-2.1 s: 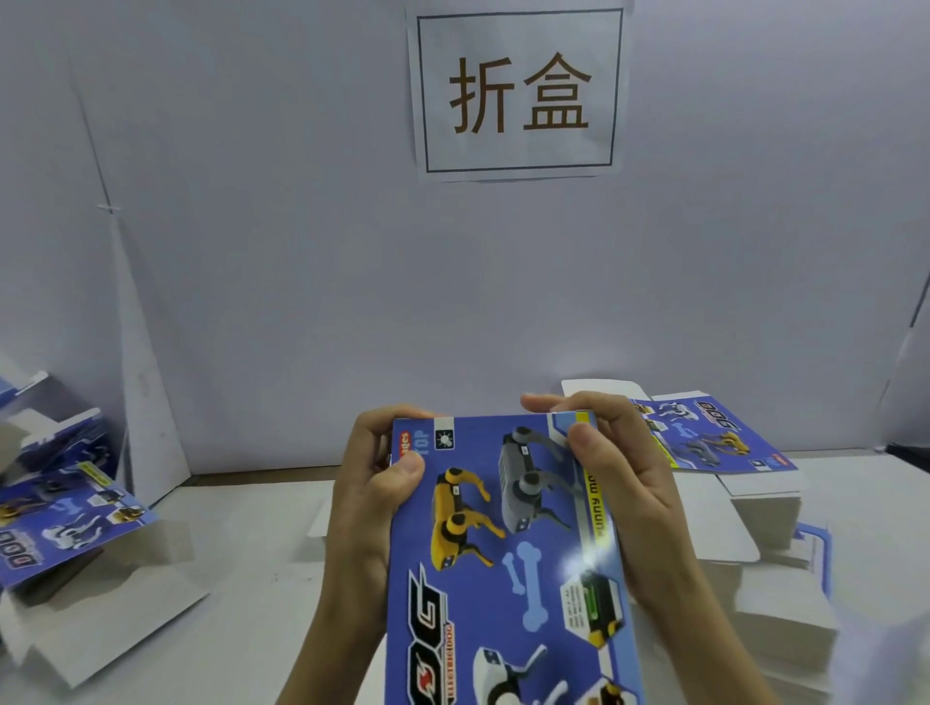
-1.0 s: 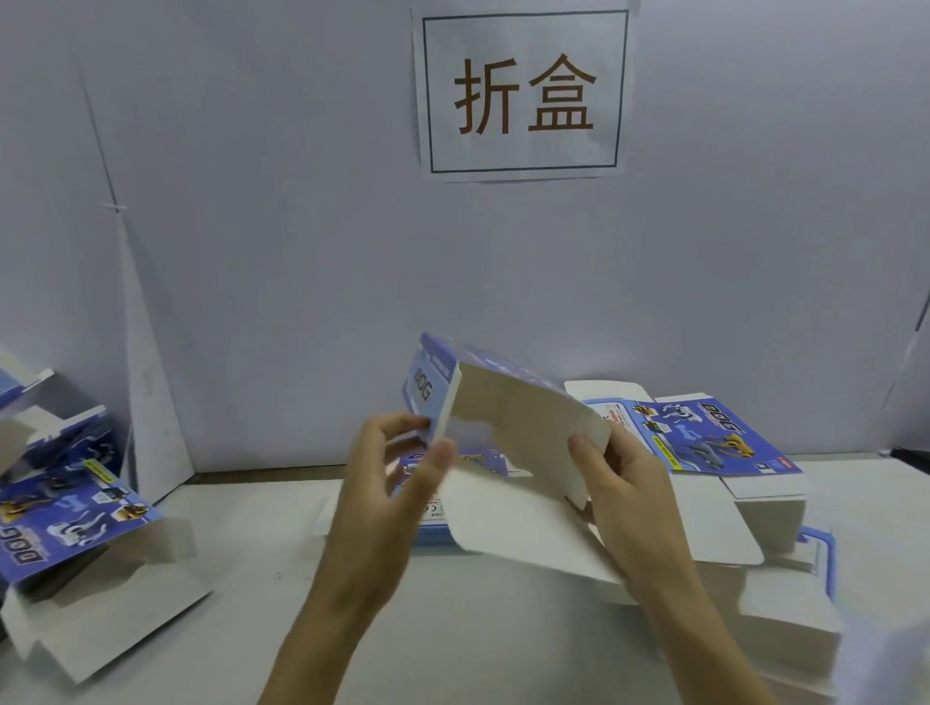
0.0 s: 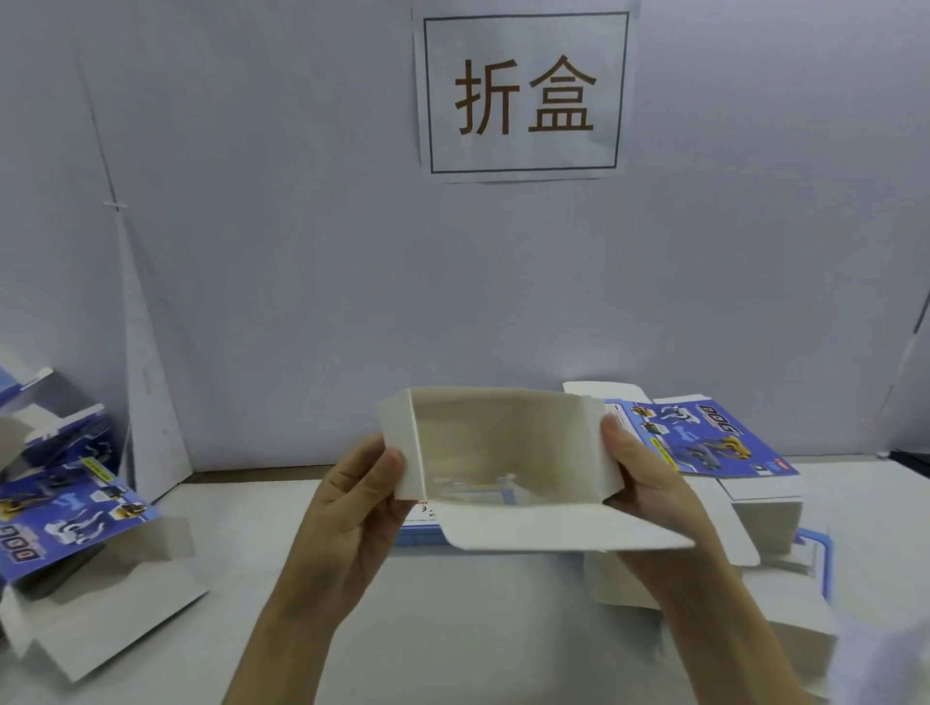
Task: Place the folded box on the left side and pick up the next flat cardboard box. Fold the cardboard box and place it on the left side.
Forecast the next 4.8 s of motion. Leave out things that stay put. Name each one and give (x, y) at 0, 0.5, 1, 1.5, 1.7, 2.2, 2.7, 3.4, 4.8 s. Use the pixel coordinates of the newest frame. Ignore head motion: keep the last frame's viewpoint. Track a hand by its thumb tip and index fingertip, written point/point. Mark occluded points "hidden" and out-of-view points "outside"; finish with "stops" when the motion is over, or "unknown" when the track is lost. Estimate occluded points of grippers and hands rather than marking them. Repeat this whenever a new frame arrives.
blue robot dog cardboard box: (506, 458) (517, 407) (465, 403) (462, 392) (468, 396) (473, 399) (488, 481) (204, 443) (43, 391)
blue robot dog cardboard box: (421, 515) (421, 515) (421, 515) (421, 515) (421, 515) (421, 515) (421, 515) (421, 515) (373, 381)
left hand: (392, 451)/(424, 428) (417, 446)/(446, 438) (461, 489)/(490, 470) (467, 490)/(486, 444) (468, 495)/(480, 448) (469, 492)/(474, 445) (431, 485)/(354, 398) (180, 520)/(172, 518) (315, 410)/(315, 409)
right hand: (603, 416)/(568, 414) (619, 408)/(605, 417) (487, 524)/(495, 504) (479, 528)/(481, 526) (467, 512)/(485, 516) (504, 510)/(503, 496) (611, 424)/(587, 421) (547, 447)/(553, 404) (516, 466)/(515, 425)

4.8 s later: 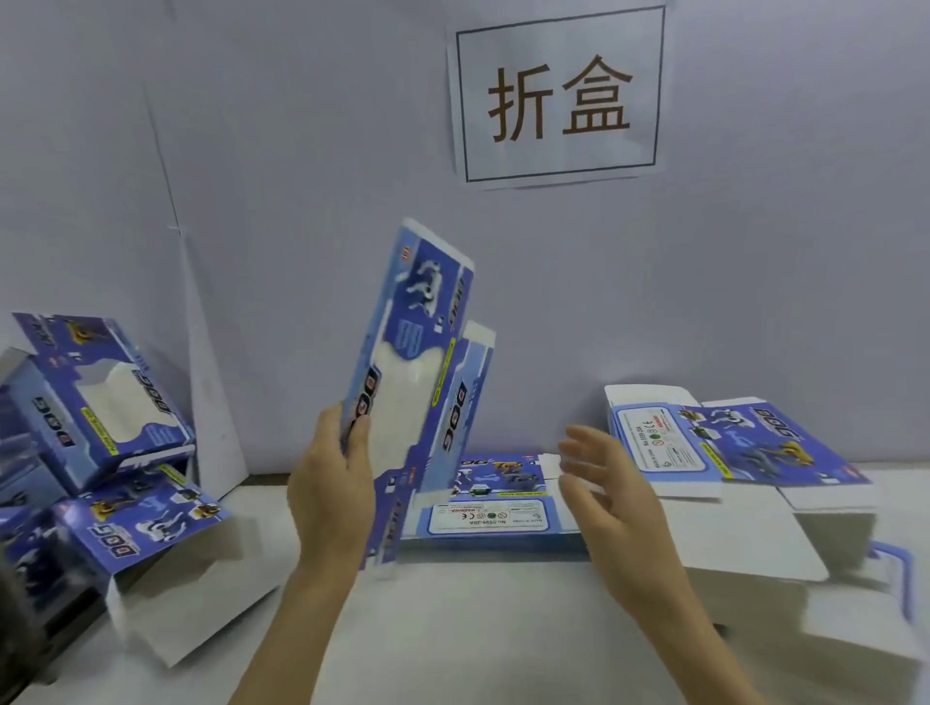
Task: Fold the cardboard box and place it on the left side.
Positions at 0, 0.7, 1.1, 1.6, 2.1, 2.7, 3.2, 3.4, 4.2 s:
blue robot dog cardboard box: (418, 390) (524, 435) (539, 440) (566, 470) (560, 465) (555, 466) (561, 463) (570, 448) (554, 496)
left hand: (364, 418)/(363, 417) (438, 433)/(408, 387) (512, 456)/(502, 410) (524, 487)/(476, 452) (478, 477)/(456, 443) (475, 476)/(452, 443) (480, 458)/(449, 426) (556, 477)/(516, 401) (530, 498)/(491, 430)
right hand: (561, 473)/(560, 432) (601, 436)/(610, 387) (563, 491)/(535, 444) (602, 457)/(581, 462) (634, 441)/(600, 443) (625, 447)/(593, 439) (631, 434)/(598, 435) (615, 423)/(589, 410) (581, 470)/(587, 424)

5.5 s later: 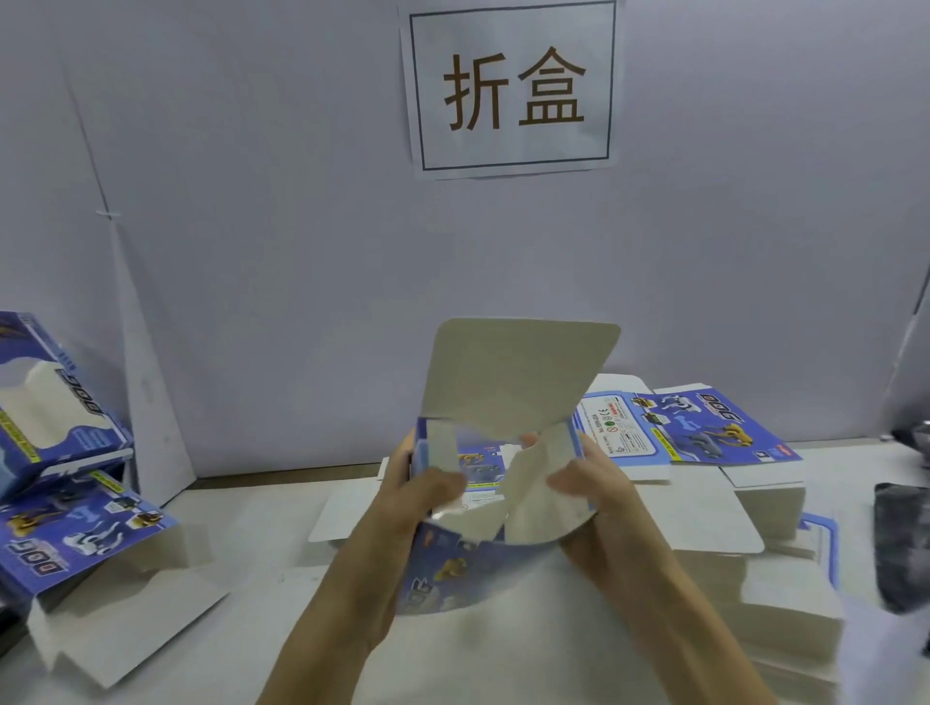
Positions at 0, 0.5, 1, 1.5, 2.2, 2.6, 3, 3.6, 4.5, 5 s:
blue robot dog cardboard box: (497, 487) (480, 475) (487, 473) (492, 443) (473, 488) (458, 480) (453, 480) (459, 485) (449, 486) (421, 484)
left hand: (489, 507)/(496, 449) (441, 504)/(451, 449) (431, 500)/(452, 440) (485, 469)/(427, 370) (526, 572)/(440, 373) (534, 552)/(462, 390) (534, 562)/(485, 393) (542, 574)/(501, 400) (532, 576)/(493, 402) (520, 553)/(463, 390)
right hand: (547, 491)/(511, 440) (536, 516)/(498, 440) (548, 501)/(512, 432) (569, 433)/(552, 431) (588, 413)/(581, 399) (591, 414)/(596, 370) (622, 440)/(563, 389) (618, 415)/(578, 405) (593, 393)/(560, 443) (527, 440)/(500, 378)

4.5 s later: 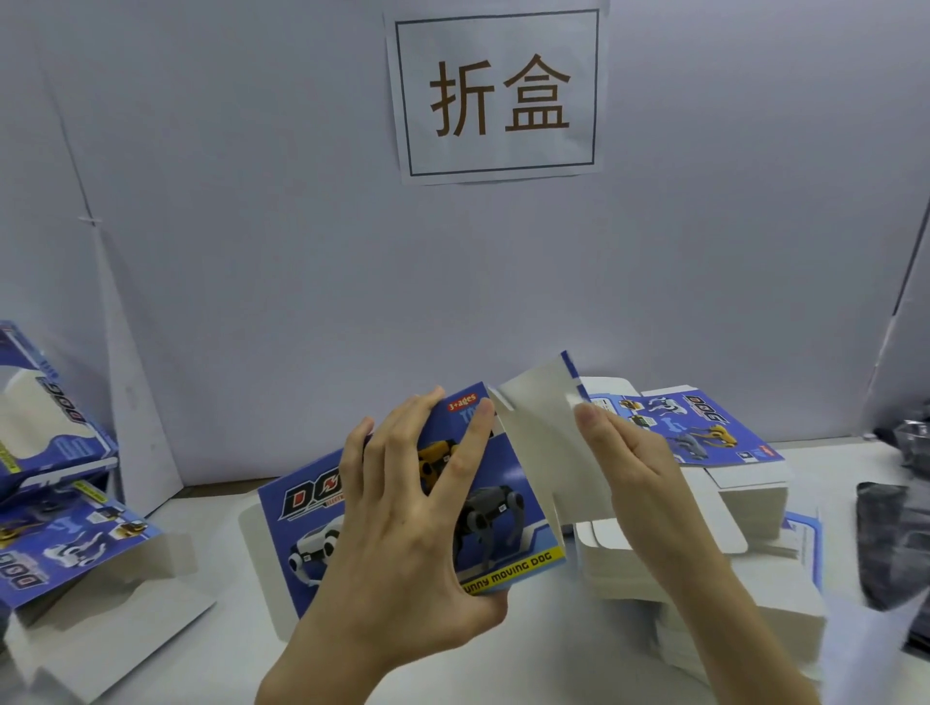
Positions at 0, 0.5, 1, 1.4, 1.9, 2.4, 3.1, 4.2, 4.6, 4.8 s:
blue robot dog cardboard box: (433, 491) (405, 489) (412, 484) (418, 487) (424, 485) (422, 499) (487, 570) (471, 464) (500, 434) (487, 451)
left hand: (517, 580)/(477, 407) (505, 557)/(447, 395) (503, 558)/(442, 390) (526, 557)/(462, 392) (533, 542)/(448, 383) (542, 566)/(455, 395) (447, 493)/(419, 441) (369, 418)/(356, 401) (486, 478)/(433, 393) (413, 448)/(405, 411)
right hand: (575, 397)/(544, 447) (510, 444)/(483, 382) (545, 417)/(539, 389) (523, 428)/(505, 385) (539, 438)/(507, 377) (471, 509)/(468, 394) (550, 443)/(541, 424) (556, 449)/(532, 451) (572, 419)/(571, 425) (569, 422)/(556, 430)

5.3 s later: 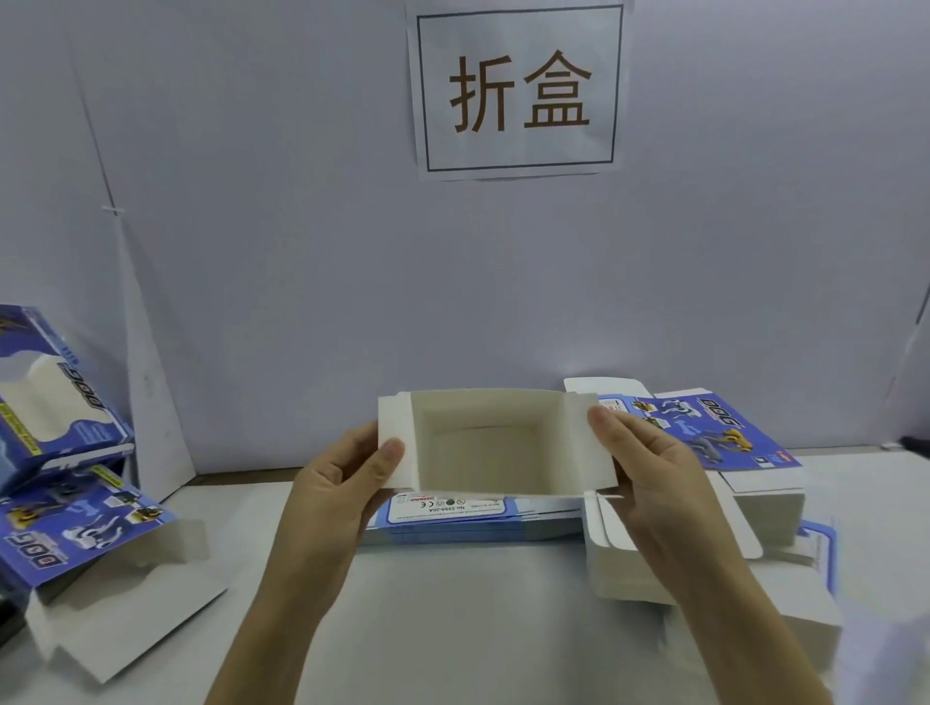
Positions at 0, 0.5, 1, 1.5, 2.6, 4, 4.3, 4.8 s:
blue robot dog cardboard box: (494, 443) (507, 463) (536, 393) (427, 409) (442, 418) outside outside outside
blue robot dog cardboard box: (453, 507) (453, 507) (453, 507) (453, 507) (453, 507) (453, 507) (371, 489) (390, 505)
left hand: (388, 445)/(403, 420) (400, 462)/(424, 432) (429, 458)/(499, 541) (453, 496)/(485, 486) (456, 510)/(467, 489) (3, 376)/(39, 388) (276, 403)/(267, 392) (420, 540)/(432, 505)
right hand: (595, 415)/(564, 413) (587, 434)/(561, 426) (636, 400)/(616, 386) (486, 521)/(492, 499) (473, 521)/(489, 525) (460, 495)/(465, 466) (465, 520)/(460, 478) (467, 544)/(455, 521)

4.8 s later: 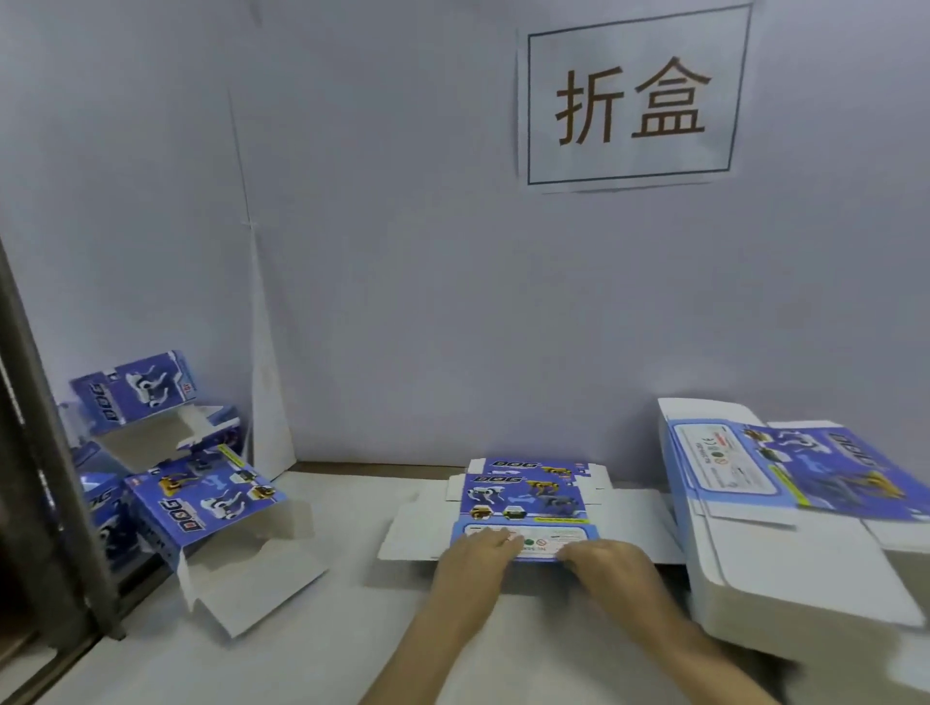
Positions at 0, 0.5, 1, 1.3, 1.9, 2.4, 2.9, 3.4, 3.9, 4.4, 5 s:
blue robot dog cardboard box: (523, 516) (495, 391) (717, 451) (716, 464) (758, 509) (784, 505) (787, 501) (853, 470) (581, 453) (717, 481) (737, 507)
left hand: (505, 550)/(517, 516) (402, 410)/(401, 382) (512, 446)/(477, 398) (518, 444)/(488, 394) (568, 528)/(516, 453) (528, 484)/(512, 446) (517, 476)/(504, 442) (519, 448)/(483, 405) (576, 480)/(454, 377) (599, 520)/(523, 383) (498, 433)/(554, 429)
right hand: (555, 561)/(541, 535) (603, 434)/(647, 381) (672, 455)/(674, 425) (665, 463)/(652, 433) (673, 530)/(629, 491) (671, 470)/(649, 464) (684, 470)/(652, 465) (677, 446)/(653, 441) (569, 577)/(538, 450) (650, 458)/(662, 407) (717, 487)/(640, 421)

